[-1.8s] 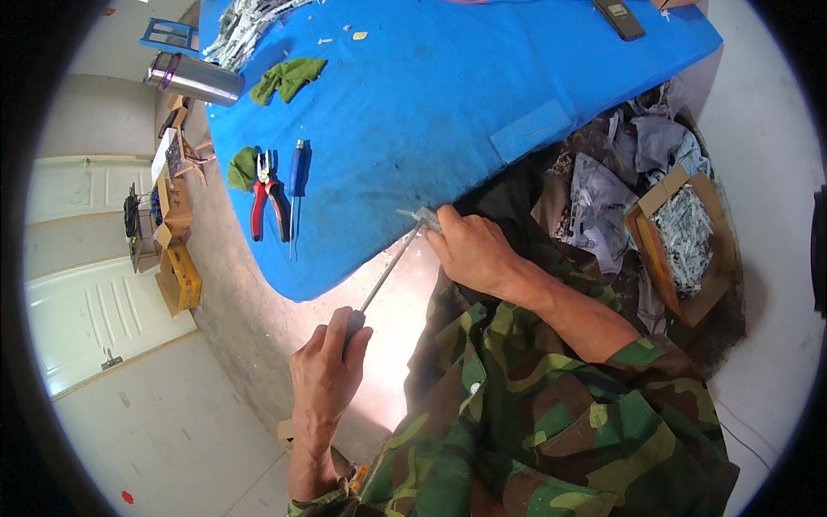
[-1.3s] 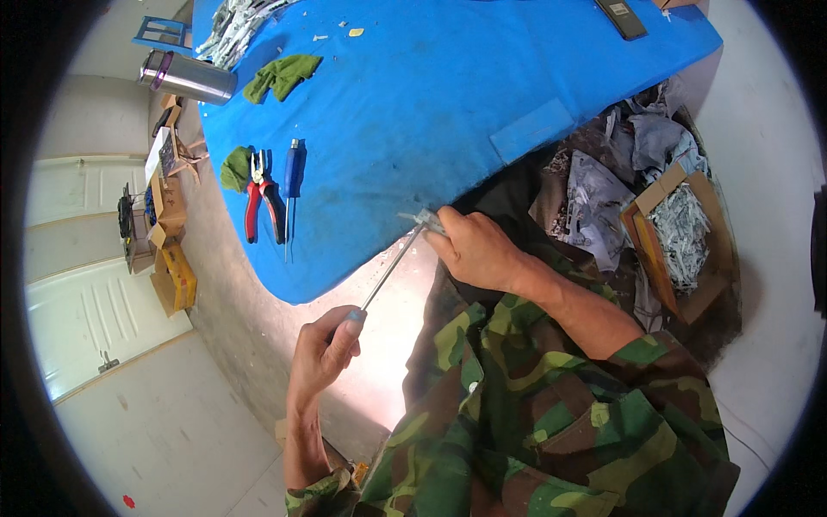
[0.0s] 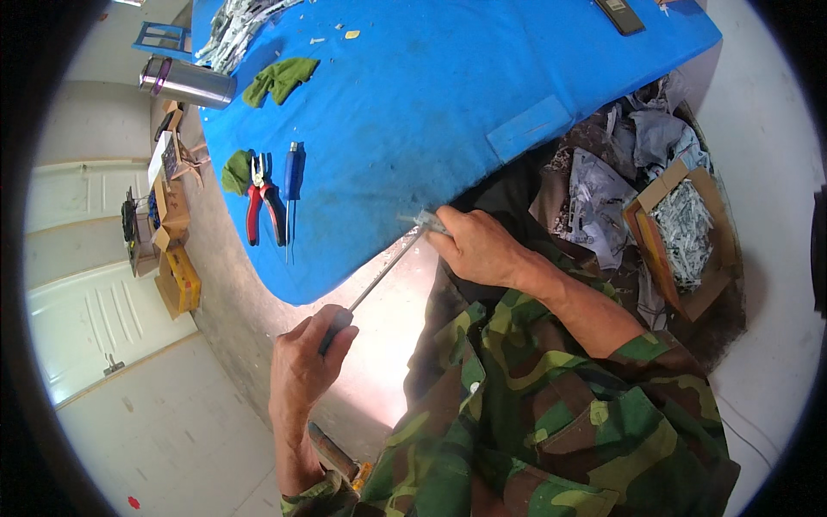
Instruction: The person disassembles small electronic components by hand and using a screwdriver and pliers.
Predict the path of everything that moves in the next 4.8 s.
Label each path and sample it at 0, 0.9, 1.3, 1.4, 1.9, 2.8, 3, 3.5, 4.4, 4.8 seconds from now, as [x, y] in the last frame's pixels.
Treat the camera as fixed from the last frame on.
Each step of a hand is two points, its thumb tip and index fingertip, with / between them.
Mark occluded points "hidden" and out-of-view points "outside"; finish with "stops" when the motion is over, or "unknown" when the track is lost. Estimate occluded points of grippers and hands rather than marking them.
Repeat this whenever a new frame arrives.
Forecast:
teal-handled screwdriver: [362, 299] [364, 298] [365, 300] [364, 297] [371, 292] [376, 289] [380, 289] [390, 287] [391, 284] [407, 273]
left hand: [353, 331]/[342, 315] [356, 326]/[347, 313] [355, 332]/[346, 315] [356, 327]/[346, 310] [358, 319]/[351, 310] [366, 313]/[360, 304] [371, 310]/[367, 304] [379, 307]/[377, 303] [384, 300]/[373, 307] [403, 281]/[395, 287]

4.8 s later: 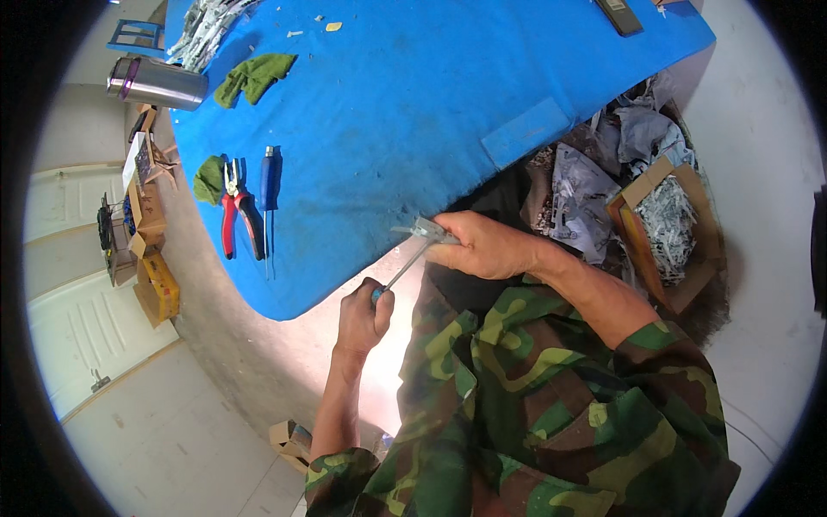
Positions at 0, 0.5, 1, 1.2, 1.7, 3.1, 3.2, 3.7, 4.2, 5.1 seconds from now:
teal-handled screwdriver: [393, 280] [405, 266] [381, 305] [403, 303] [429, 302] [430, 306] [430, 307] [435, 301] [400, 317] [337, 273]
small silver electronic component: [429, 231] [429, 230] [455, 228] [468, 224] [479, 209] [467, 210] [465, 211] [464, 211] [462, 214] [465, 205]
left hand: [389, 290]/[380, 295] [406, 271]/[399, 271] [383, 320]/[379, 326] [401, 329]/[398, 332] [434, 339]/[415, 328] [437, 350]/[417, 332] [437, 351]/[417, 332] [444, 345]/[423, 325] [396, 359]/[384, 337] [306, 296]/[292, 281]
right hand: [427, 254]/[433, 256] [426, 256]/[431, 253] [459, 217]/[434, 232] [478, 207]/[450, 203] [492, 213]/[486, 197] [482, 213]/[478, 203] [483, 214]/[478, 204] [478, 216]/[475, 205] [472, 223]/[469, 206] [473, 213]/[467, 194]

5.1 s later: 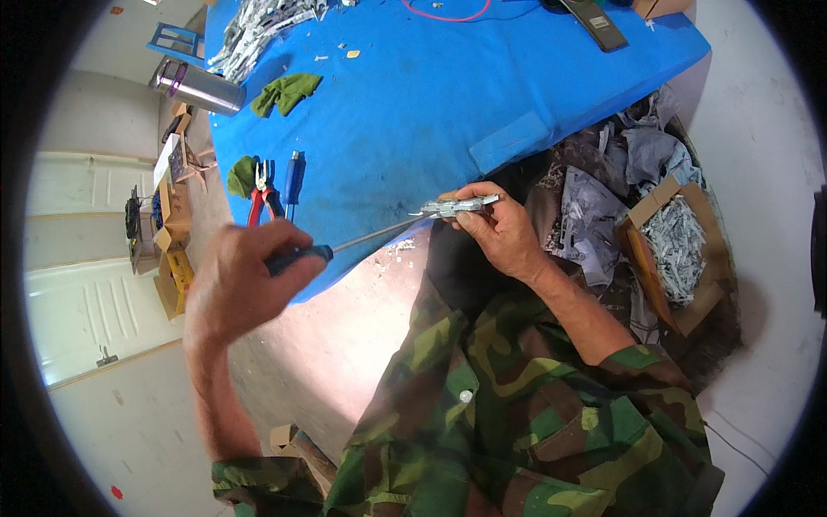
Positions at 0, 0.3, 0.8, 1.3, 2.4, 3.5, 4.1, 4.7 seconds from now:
teal-handled screwdriver: [336, 248] [366, 301] [387, 292] [396, 284] [400, 281] [352, 190] [343, 183] [360, 289]
left hand: [308, 262]/[299, 251] [347, 328]/[337, 309] [377, 328]/[361, 311] [376, 336]/[368, 307] [379, 337]/[374, 318] [317, 152]/[292, 170] [297, 141]/[275, 163] [286, 295]/[295, 309]
right hand: [460, 214]/[457, 197] [467, 205]/[459, 200] [468, 206]/[459, 203] [466, 206]/[462, 200] [465, 204]/[459, 210] [461, 219]/[457, 207] [461, 215]/[457, 204] [472, 224]/[467, 221]

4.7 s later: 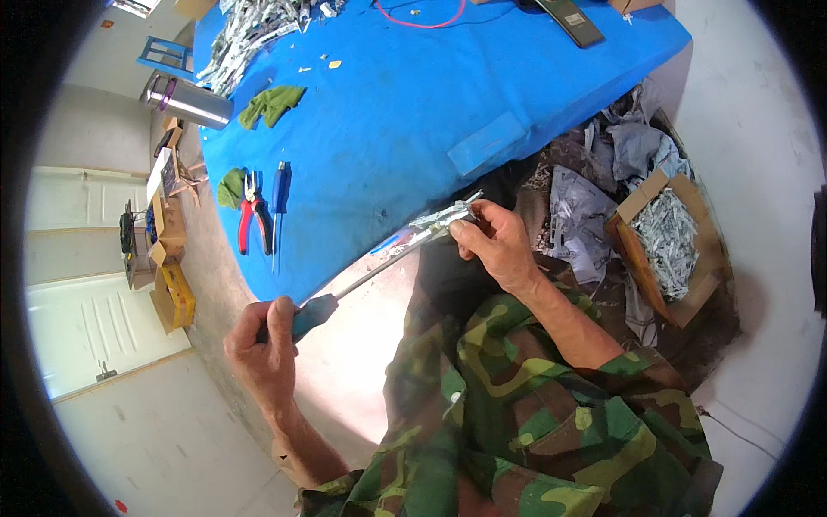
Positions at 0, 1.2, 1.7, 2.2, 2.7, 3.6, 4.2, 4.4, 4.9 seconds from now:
teal-handled screwdriver: [346, 291] [316, 189] stops
red-handled pliers: [253, 207] [253, 207] [253, 207] [241, 207] [243, 244] [439, 277] [440, 271] [440, 273] [438, 279]
small silver electronic component: [442, 222] [447, 253] [448, 258] [455, 253] [457, 249] [490, 232] [485, 241] [487, 248] [482, 257]
left hand: [275, 299]/[285, 313] [320, 230]/[305, 222] [254, 231]/[235, 231] [262, 231]/[255, 231] [239, 287]/[259, 267] [441, 307]/[438, 282] [445, 299]/[433, 274] [440, 303]/[425, 273] [433, 306]/[419, 275]
right hand: [455, 225]/[451, 223] [455, 247]/[448, 232] [454, 249]/[450, 231] [459, 238]/[449, 232] [458, 248]/[454, 228] [491, 250]/[502, 221] [486, 255]/[496, 230] [487, 259]/[494, 234] [487, 269]/[486, 246]

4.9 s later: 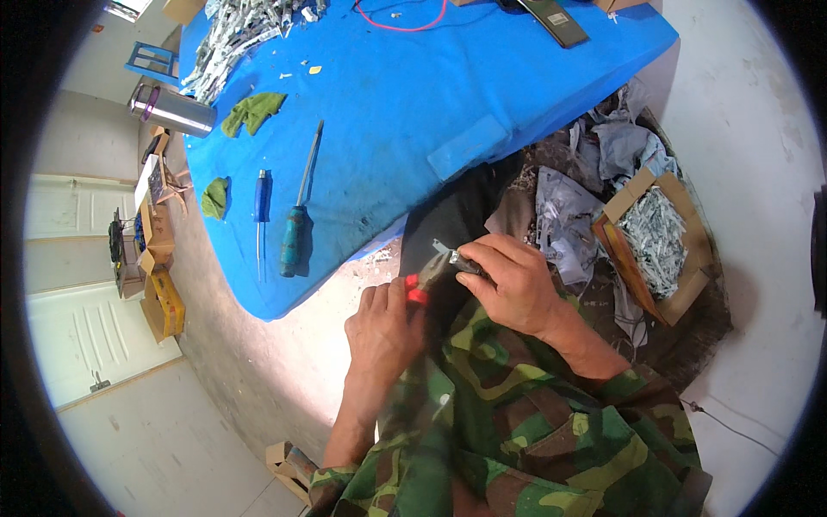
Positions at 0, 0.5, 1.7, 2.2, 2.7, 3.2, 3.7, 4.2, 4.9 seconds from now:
red-handled pliers: [417, 287] [421, 283] [417, 267] [408, 268] [425, 268] [433, 270] [438, 267] [431, 272] [390, 262]
small silver electronic component: [463, 262] [470, 264] [474, 244] [515, 215] [525, 227] [523, 230] [529, 228] [658, 238] [591, 225]
thin gray metal bracket: hidden [450, 250] [450, 236] [458, 248] [472, 245] [478, 245] [485, 248] [648, 237] hidden
left hand: [416, 312]/[401, 281] [419, 307]/[404, 289] [409, 292]/[395, 275] [398, 293]/[388, 274] [415, 294]/[403, 268] [425, 294]/[410, 268] [430, 293]/[415, 262] [419, 293]/[409, 260] [389, 277]/[377, 254]
right hand: [468, 274]/[466, 251] [469, 277]/[473, 242] [488, 262]/[494, 250] [529, 227]/[519, 239] [545, 235]/[522, 243] [540, 241]/[515, 240] [542, 236]/[521, 231] [666, 233]/[657, 228] [590, 231]/[585, 227]

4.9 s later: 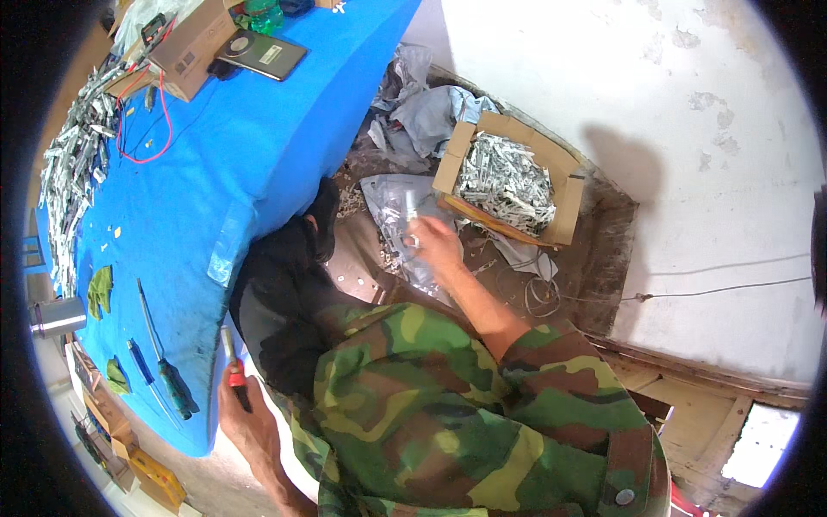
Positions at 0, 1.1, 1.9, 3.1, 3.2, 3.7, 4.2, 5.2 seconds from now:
red-handled pliers: [235, 374] [168, 413] [159, 419] stops
small silver electronic component: [412, 217] [286, 329] [274, 358] [278, 377] [279, 380] [277, 386] stops
left hand: [248, 382]/[231, 367] [177, 412]/[165, 417] [197, 415]/[181, 409] [272, 399]/[265, 386] [273, 399]/[264, 386] [265, 402]/[261, 396] [262, 408]/[258, 401] [270, 404]/[262, 398]
right hand: [412, 225]/[410, 222] [303, 352]/[293, 335] [295, 379]/[284, 365] [293, 387]/[275, 383] [292, 385]/[275, 384] [288, 389]/[277, 392] [284, 388]/[278, 397] [288, 399]/[269, 384]

